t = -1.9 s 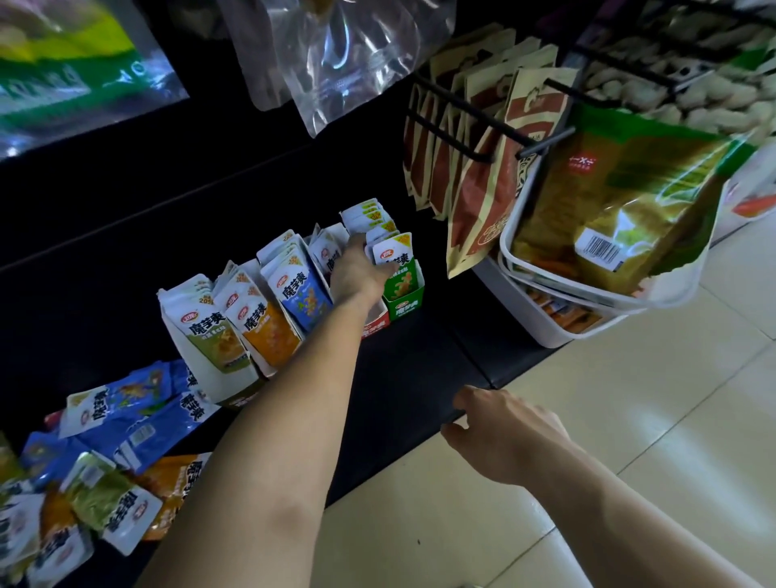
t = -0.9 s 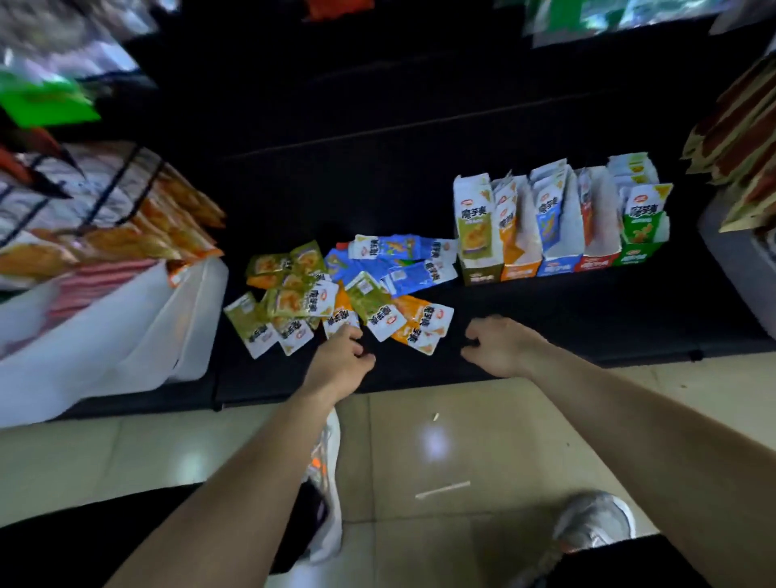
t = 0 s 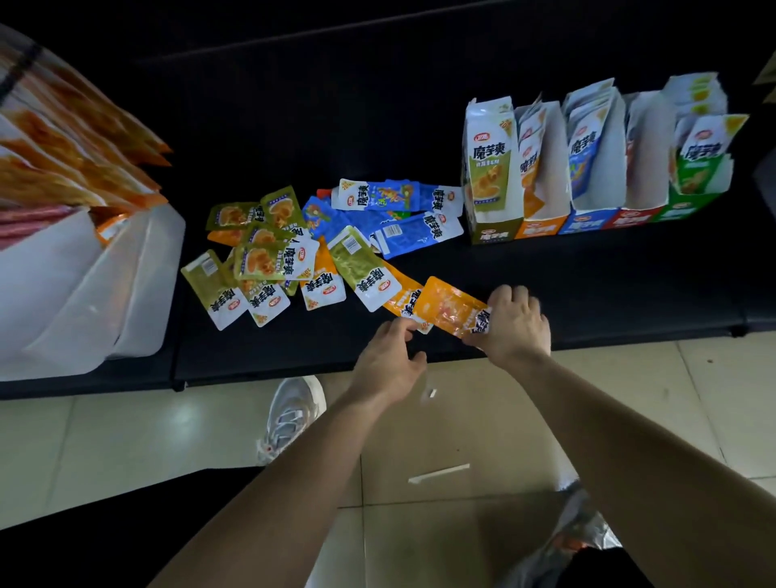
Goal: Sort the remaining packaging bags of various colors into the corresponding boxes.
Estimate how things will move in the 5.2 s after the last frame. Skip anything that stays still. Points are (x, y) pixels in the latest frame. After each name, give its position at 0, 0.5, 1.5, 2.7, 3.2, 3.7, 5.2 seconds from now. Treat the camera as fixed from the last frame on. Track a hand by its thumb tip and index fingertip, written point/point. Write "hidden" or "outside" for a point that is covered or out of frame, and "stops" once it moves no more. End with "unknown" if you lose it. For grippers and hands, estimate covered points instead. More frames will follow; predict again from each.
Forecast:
orange snack packet: (456, 310) (409, 329) (354, 304) (279, 330) (287, 320) (316, 320) (280, 338)
orange snack packet: (406, 297) (406, 297) (440, 297) (342, 310) (354, 307) (380, 302) (285, 333)
left hand: (424, 349)/(415, 322) (414, 338)/(406, 324) (349, 298)/(346, 295) (273, 324)/(269, 328) (284, 315)/(281, 309) (312, 313)/(309, 310) (275, 323)/(279, 330)
right hand: (466, 340)/(494, 304) (412, 307)/(410, 270) (460, 303)/(457, 289) (362, 367)/(351, 325) (364, 285)/(358, 287) (402, 286)/(386, 275) (330, 320)/(329, 286)

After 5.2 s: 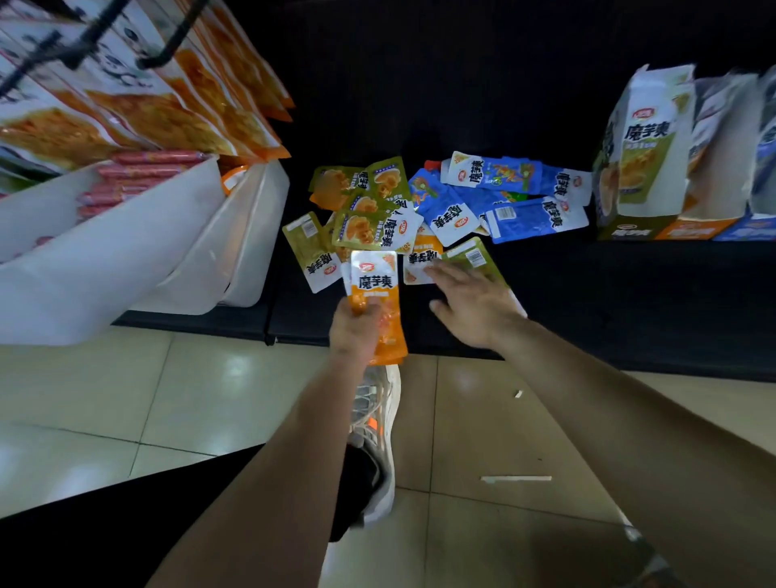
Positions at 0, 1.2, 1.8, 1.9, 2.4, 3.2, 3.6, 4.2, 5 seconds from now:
orange snack packet: (373, 310) (361, 314) (374, 232) (402, 216) outside outside (755, 181) outside (729, 118)
orange snack packet: (378, 306) (369, 308) (393, 216) (430, 203) outside outside outside outside (739, 121)
orange snack packet: (422, 257) (431, 308) (519, 274) (574, 279) outside outside outside outside (709, 143)
olive snack packet with barcode: (483, 272) (484, 288) (476, 286) stops
left hand: (373, 294)/(374, 302) (361, 296)/(358, 303) (390, 199)/(386, 201) (428, 177)/(427, 191) outside outside/(775, 131) outside/(714, 129) outside (739, 139)/(705, 119)
right hand: (431, 299)/(431, 264) (435, 349)/(471, 310) (515, 259)/(522, 252) (571, 230)/(588, 240) outside outside outside outside outside

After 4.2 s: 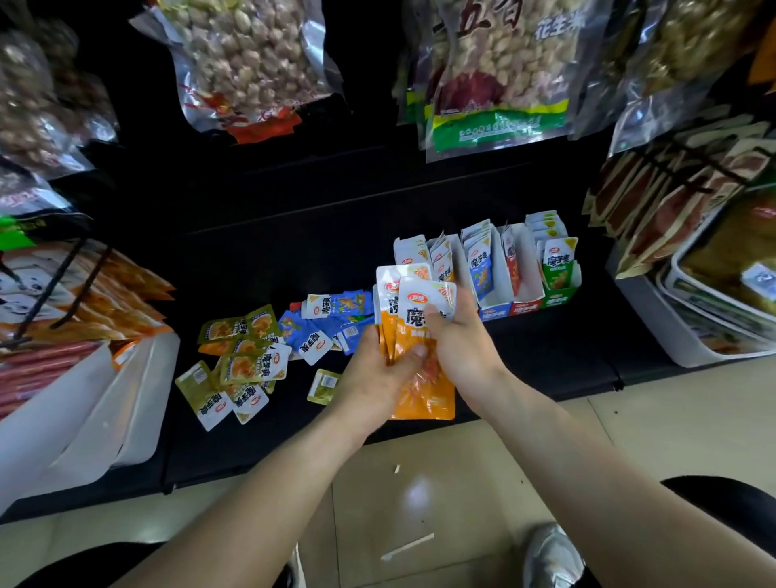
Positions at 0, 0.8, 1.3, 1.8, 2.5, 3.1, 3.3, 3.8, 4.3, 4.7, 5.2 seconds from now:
orange snack packet: (390, 339) (432, 269) (454, 269) (451, 274) hidden hidden hidden hidden hidden hidden hidden
orange snack packet: (406, 333) (437, 269) (459, 272) (454, 277) hidden hidden hidden hidden hidden hidden hidden
orange snack packet: (426, 349) (438, 276) (459, 279) (451, 286) stops
olive snack packet with barcode: (325, 387) (325, 387) (325, 387) (325, 387) (341, 394) (363, 395) (369, 402) stops
blue snack packet: (374, 330) (374, 330) (374, 330) (374, 330) (374, 330) (377, 329) (382, 338) (383, 357) (417, 361) (398, 358) (408, 368)
left hand: (423, 339)/(411, 326) (445, 276)/(430, 266) (463, 279)/(448, 272) (411, 286)/(400, 271) (317, 420)/(310, 406) (366, 351)/(361, 319) (370, 360)/(366, 340) (357, 365)/(367, 359) (357, 357)/(344, 327) (353, 354)/(353, 341) (347, 352)/(346, 345)
right hand: (426, 303)/(430, 286) (513, 332)/(521, 323) (517, 345)/(525, 342) (479, 343)/(489, 341) (373, 406)/(371, 383) (387, 412)/(384, 382) (409, 398)/(411, 370) (378, 364)/(396, 356) (415, 362)/(421, 360) (399, 361)/(402, 356) (408, 370)/(412, 366)

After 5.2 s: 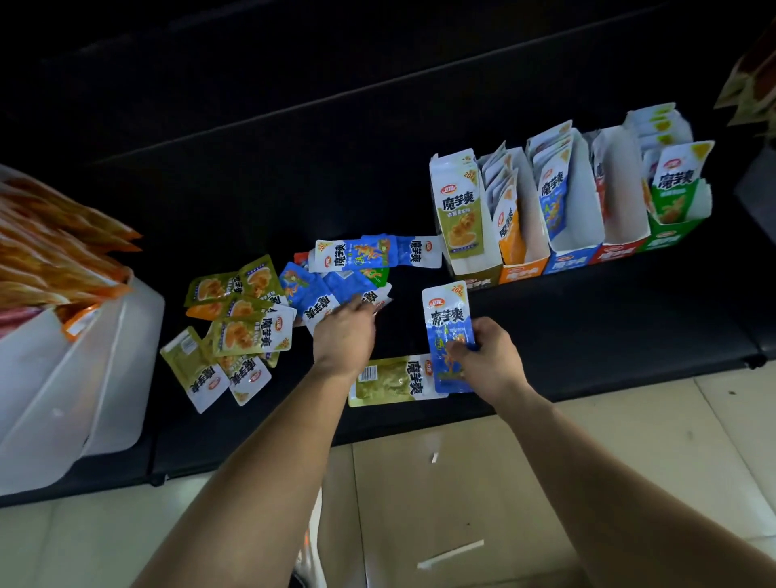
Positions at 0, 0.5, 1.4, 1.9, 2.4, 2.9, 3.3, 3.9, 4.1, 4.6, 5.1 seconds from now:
blue snack packet: (450, 337) (420, 312) (419, 328) (451, 338) (461, 336) (436, 326) (467, 331) (453, 331) (447, 338) (429, 341) (429, 347)
blue snack packet: (360, 290) (383, 326) (398, 334) (435, 338) (444, 338) (421, 325) (450, 331) (434, 327) (429, 336) (411, 341) (412, 346)
blue snack packet: (312, 301) (312, 301) (310, 290) (389, 340) (401, 350) (398, 321) (442, 329) (427, 324) (420, 335) (403, 339) (403, 344)
blue snack packet: hidden hidden hidden (405, 326) (405, 326) (402, 331) (400, 335) (413, 320) (412, 334) (401, 338) (400, 341)
blue snack packet: hidden hidden hidden (315, 309) (315, 309) (315, 309) (315, 309) (315, 309) (315, 309) (354, 332) (353, 339)
olive snack packet: hidden hidden (282, 293) (282, 293) (282, 293) (282, 293) (282, 293) (282, 293) (282, 293) (321, 299) (325, 298)
left hand: (367, 316)/(365, 307) (359, 282)/(368, 292) (324, 325)/(322, 309) (372, 357)/(358, 333) (386, 367)/(383, 326) (385, 330)/(393, 320) (390, 338)/(379, 328) (413, 335)/(420, 327) (406, 333)/(415, 343) (367, 355)/(365, 336) (343, 345)/(316, 328)
right hand: (450, 340)/(456, 335) (422, 325)/(428, 319) (421, 339)/(418, 330) (453, 341)/(451, 333) (461, 341)/(461, 333) (435, 334)/(434, 321) (463, 337)/(464, 325) (446, 340)/(450, 324) (441, 344)/(442, 329) (427, 344)/(432, 331) (427, 346)/(433, 332)

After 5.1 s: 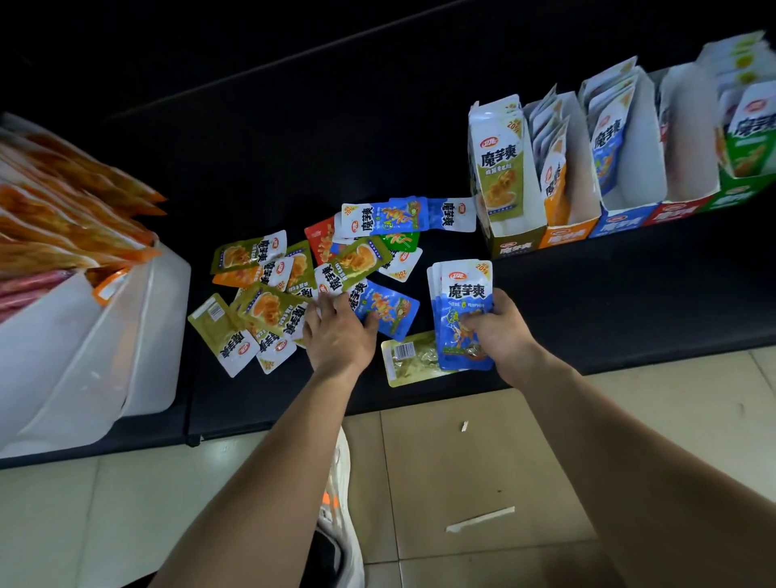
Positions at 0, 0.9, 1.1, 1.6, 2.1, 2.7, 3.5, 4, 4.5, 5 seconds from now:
blue snack packet: (463, 314) (457, 313) (461, 299) (614, 247) (599, 162) (595, 136) (581, 145) (618, 124) (553, 194) (583, 196)
blue snack packet: (446, 313) (439, 313) (440, 299) (546, 259) (528, 161) (501, 154) (513, 174) (531, 143) (550, 184) (583, 187)
blue snack packet: (436, 310) (427, 308) (428, 294) (502, 255) (471, 194) (412, 147) (454, 164) (433, 163) (517, 185) (566, 182)
blue snack packet: (433, 308) (422, 305) (423, 291) (480, 247) (454, 204) (393, 156) (381, 148) (415, 170) (502, 187) (554, 180)
blue snack packet: (383, 306) (401, 308) (405, 305) (452, 358) (417, 227) (370, 151) (345, 149) (356, 138) (509, 173) (568, 165)
left hand: (373, 312)/(344, 295) (395, 308)/(378, 273) (397, 291)/(385, 252) (412, 251)/(444, 210) (405, 105)/(484, 96) (529, 138)/(487, 89) (472, 155)/(452, 94) (448, 142)/(450, 73) (641, 152)/(577, 125) (629, 194)/(590, 167)
right hand: (462, 313)/(469, 299) (456, 318)/(456, 295) (459, 308)/(455, 284) (641, 283)/(587, 179) (624, 173)/(601, 118) (619, 125)/(610, 106) (594, 149)/(617, 106) (618, 121)/(672, 41) (605, 201)/(566, 132) (749, 194)/(727, 182)

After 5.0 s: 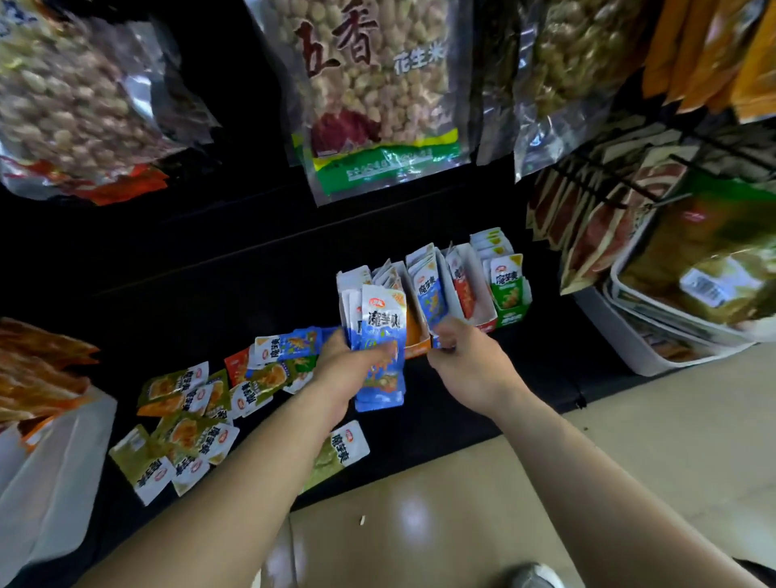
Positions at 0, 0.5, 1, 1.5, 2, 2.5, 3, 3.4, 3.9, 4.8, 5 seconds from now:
blue snack packet: (383, 342) (434, 276) (445, 293) (436, 299) stops
blue snack packet: (372, 342) (427, 274) (438, 283) (431, 283) hidden hidden hidden hidden hidden hidden hidden
blue snack packet: (363, 339) (420, 272) (432, 275) (428, 275) hidden hidden hidden hidden hidden hidden hidden
blue snack packet: (358, 338) (416, 272) (427, 271) (425, 270) hidden hidden hidden hidden hidden hidden hidden
blue snack packet: (353, 336) (412, 270) (423, 267) (422, 265) hidden hidden hidden hidden hidden hidden hidden
blue snack packet: (283, 348) (283, 348) (283, 348) (283, 348) (283, 348) (283, 348) (306, 360) (304, 391) (293, 399) (248, 396) (245, 388)
blue snack packet: (325, 338) (325, 338) (325, 338) (325, 338) (325, 338) (325, 338) (325, 338) (326, 362) (319, 390) (308, 391) (300, 387)
olive snack packet: (261, 387) (261, 387) (261, 387) (261, 387) (261, 387) (269, 380) (287, 377) (271, 392) stops
left hand: (395, 345)/(376, 330) (442, 280)/(419, 273) (448, 303)/(424, 282) (434, 297)/(417, 270) (270, 440)/(268, 411) (260, 402)/(255, 383) (293, 396)/(292, 362) (292, 404)/(281, 389) (285, 410)/(269, 389) (247, 397)/(230, 383) (241, 391)/(235, 380)
right hand: (431, 349)/(427, 342) (478, 363)/(480, 345) (480, 373)/(481, 356) (455, 378)/(460, 362) (351, 412)/(356, 397) (311, 382)/(307, 347) (322, 383)/(316, 350) (316, 402)/(319, 375) (324, 411)/(339, 368) (320, 412)/(329, 372) (320, 397)/(315, 381)

